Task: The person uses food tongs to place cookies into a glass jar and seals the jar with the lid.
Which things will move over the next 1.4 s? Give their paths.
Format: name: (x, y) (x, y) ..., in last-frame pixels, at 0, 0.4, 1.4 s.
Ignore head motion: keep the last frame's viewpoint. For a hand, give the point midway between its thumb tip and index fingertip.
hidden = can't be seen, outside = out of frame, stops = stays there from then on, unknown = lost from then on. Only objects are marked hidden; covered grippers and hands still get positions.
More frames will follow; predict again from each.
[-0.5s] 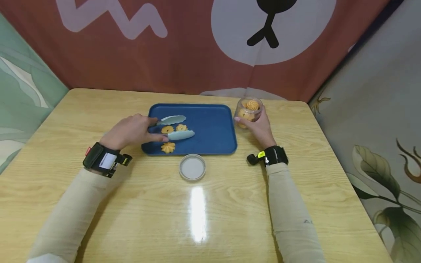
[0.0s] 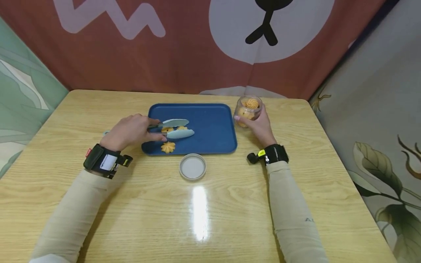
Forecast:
metal tongs with light blue tips: (154, 130) (153, 129) (170, 122)
round golden cookie: (182, 129) (181, 128) (198, 120)
left hand: (165, 133) (165, 132) (181, 127)

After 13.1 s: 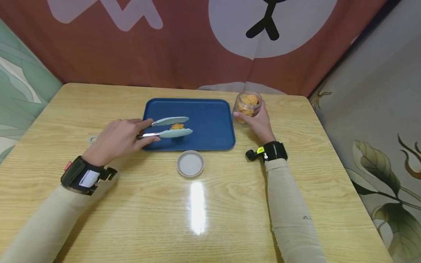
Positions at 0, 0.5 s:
metal tongs with light blue tips: (142, 131) (172, 112)
flower-shaped golden cookie: (177, 127) (206, 111)
left hand: (157, 132) (184, 117)

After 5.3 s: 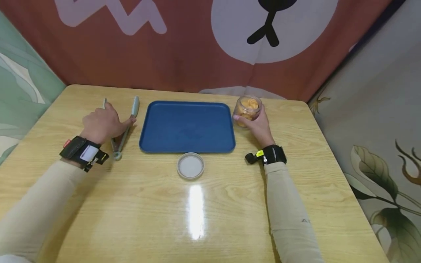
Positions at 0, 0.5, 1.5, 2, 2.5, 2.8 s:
clear glass cookie jar: (247, 111) (247, 111) (247, 111) (248, 113) (258, 102) (237, 99)
white round jar lid: (191, 166) (191, 166) (190, 167) (192, 148) (203, 112) (199, 90)
left hand: (124, 118) (190, 158) (196, 168) (198, 150) (204, 118) (201, 101)
right hand: (246, 108) (246, 109) (247, 110) (248, 110) (256, 98) (237, 95)

